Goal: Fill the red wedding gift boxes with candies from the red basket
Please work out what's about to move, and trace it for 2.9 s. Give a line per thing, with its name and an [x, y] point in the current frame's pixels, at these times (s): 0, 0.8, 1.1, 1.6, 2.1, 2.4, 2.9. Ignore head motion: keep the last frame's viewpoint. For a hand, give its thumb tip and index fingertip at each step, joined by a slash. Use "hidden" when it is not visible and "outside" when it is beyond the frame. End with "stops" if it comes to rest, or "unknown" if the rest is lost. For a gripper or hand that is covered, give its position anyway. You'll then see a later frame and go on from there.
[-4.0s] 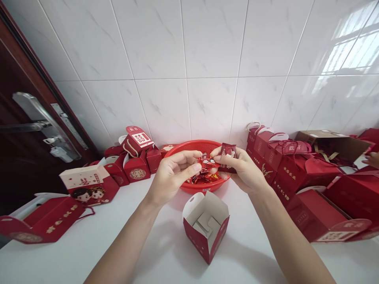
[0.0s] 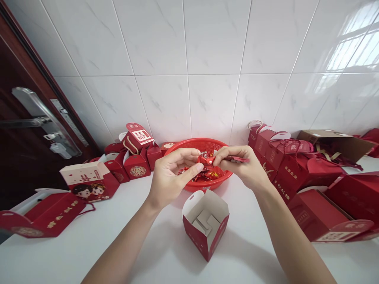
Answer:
dark red candy packet: [235, 160] [234, 154] [232, 159] [234, 154] [231, 154] [233, 153] [234, 145]
small red wrapped candy: [206, 161] [193, 164] hidden hidden hidden hidden hidden
left hand: [204, 165]/[200, 156] [188, 166]/[192, 161] [190, 171]/[194, 171] [192, 169]/[198, 168] [186, 162]/[191, 160] [195, 160]/[201, 160] [212, 155]/[210, 154]
right hand: [220, 164]/[214, 167] [214, 152]/[216, 155] [221, 140]/[229, 149] [219, 155]/[225, 156] [217, 159]/[226, 159] [219, 153]/[228, 160] [230, 146]/[229, 150]

